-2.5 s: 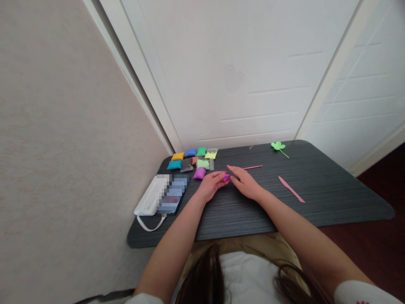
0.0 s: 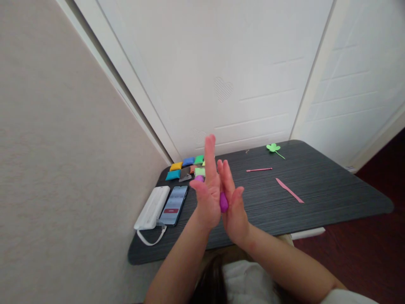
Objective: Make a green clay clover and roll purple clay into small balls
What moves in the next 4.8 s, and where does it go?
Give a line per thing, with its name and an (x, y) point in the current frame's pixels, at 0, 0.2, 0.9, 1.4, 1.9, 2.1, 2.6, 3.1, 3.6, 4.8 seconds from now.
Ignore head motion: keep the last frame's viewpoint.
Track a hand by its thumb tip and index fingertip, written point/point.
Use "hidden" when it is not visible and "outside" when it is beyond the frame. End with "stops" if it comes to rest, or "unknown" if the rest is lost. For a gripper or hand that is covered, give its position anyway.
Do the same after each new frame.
purple clay lump: (223, 202) (237, 202) (244, 204) (248, 205) (245, 196) (231, 188) (231, 185) (229, 185) (234, 187) hidden
pink plastic clay knife: (289, 190) (289, 190) (289, 190) (289, 190) (289, 190) (286, 190) (282, 189) (237, 180) (244, 177) (248, 181)
left hand: (192, 188)/(211, 142) (227, 199)/(238, 161) (247, 215)/(250, 171) (259, 216)/(252, 181) (249, 202)/(241, 179) (235, 194)/(230, 179) (234, 189)/(234, 181) (231, 188)/(230, 185) (233, 190)/(235, 186) (206, 181)/(210, 179)
right hand: (243, 186)/(226, 162) (255, 174)/(238, 152) (249, 186)/(236, 165) (275, 168)/(257, 154) (279, 164)/(268, 159) (282, 161)/(276, 159) (284, 190)/(286, 192) (239, 181)/(239, 180) (249, 179)/(247, 178) (213, 186)/(214, 179)

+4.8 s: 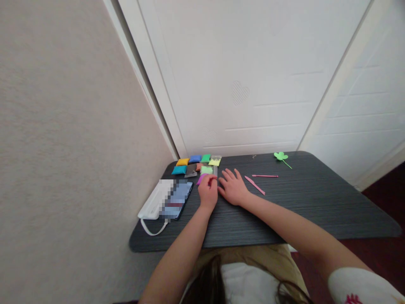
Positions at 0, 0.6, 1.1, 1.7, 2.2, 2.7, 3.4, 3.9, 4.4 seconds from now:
pink plastic clay knife: (254, 185) (254, 185) (254, 185) (254, 185) (254, 185) (253, 184) (247, 182) (240, 188) (240, 188)
left hand: (214, 180)/(217, 178) (216, 180)/(219, 179) (214, 179)/(216, 177) (213, 179)/(216, 177) (214, 178)/(216, 176) (235, 201)/(239, 195) (236, 193)/(235, 191) (235, 193)/(235, 192) (235, 193)/(235, 187)
right hand: (220, 186)/(221, 179) (218, 188)/(219, 179) (217, 188)/(218, 181) (223, 178)/(225, 177) (224, 176)/(226, 178) (254, 186)/(257, 179) (250, 185)/(251, 184) (245, 194)/(242, 188) (245, 195)/(241, 188)

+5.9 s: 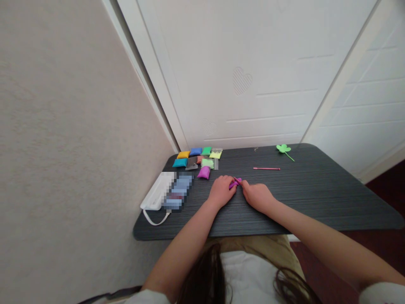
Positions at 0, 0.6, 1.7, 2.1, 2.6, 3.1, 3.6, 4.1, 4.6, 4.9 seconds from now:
pink plastic clay knife: (240, 183) (245, 181) (243, 184) (262, 181) (300, 185) (288, 188) (250, 187) (246, 187) stops
small purple clay piece: hidden (244, 178) (236, 183) (235, 171) (259, 183) stops
left hand: (236, 186)/(234, 185) (236, 185)/(236, 178) (237, 183)/(240, 179) (236, 172)/(236, 171) (262, 184)/(265, 184) (232, 188)/(233, 184) (238, 191)/(239, 191) (240, 190)/(239, 190) stops
right hand: (244, 188)/(243, 183) (249, 185)/(248, 181) (250, 188)/(242, 185) (271, 189)/(264, 184) (305, 190)/(300, 187) (292, 193)/(287, 190) (256, 195)/(249, 186) (253, 197)/(247, 188) (253, 198)/(247, 190) (250, 197)/(247, 192)

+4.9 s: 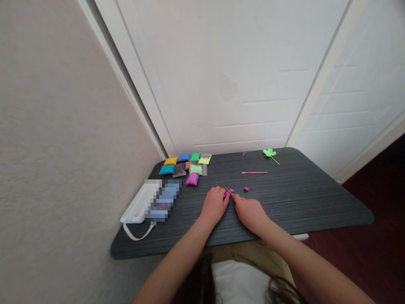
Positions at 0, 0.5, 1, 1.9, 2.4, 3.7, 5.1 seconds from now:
pink plastic clay knife: (232, 193) (233, 194) (234, 194) (227, 198) (227, 198) (226, 202) (252, 203)
left hand: (229, 195)/(228, 197) (227, 196)/(226, 198) (226, 197)/(225, 198) (223, 199)/(222, 198) (223, 199)/(222, 198) (221, 200)/(220, 201) (216, 200)/(219, 199)
right hand: (239, 203)/(235, 198) (240, 205)/(235, 198) (241, 204)/(236, 195) (234, 209)/(230, 200) (234, 209)/(230, 200) (233, 211)/(230, 204) (261, 207)/(256, 206)

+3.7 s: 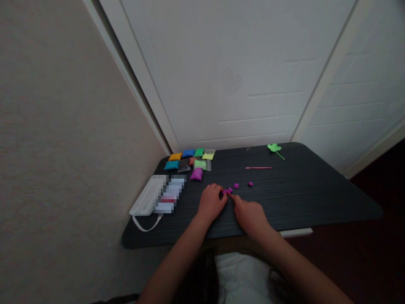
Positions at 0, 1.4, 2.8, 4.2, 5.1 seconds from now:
purple clay lump: (227, 192) hidden (212, 187) (224, 167) (218, 171)
pink plastic clay knife: (231, 195) (257, 197) (278, 188) stops
thin pink sculpting stick: (259, 168) (259, 168) (259, 168) (249, 166) (265, 170)
small purple clay piece: (250, 184) (250, 184) (236, 188) (237, 195) (237, 195)
left hand: (226, 194)/(225, 194) (221, 193)/(224, 192) (213, 188)/(215, 182) (229, 167)/(228, 168) (222, 175)/(224, 171)
right hand: (238, 204)/(234, 198) (266, 200)/(260, 200) (238, 189)/(234, 187) (250, 170)/(248, 164) (220, 172)/(217, 167)

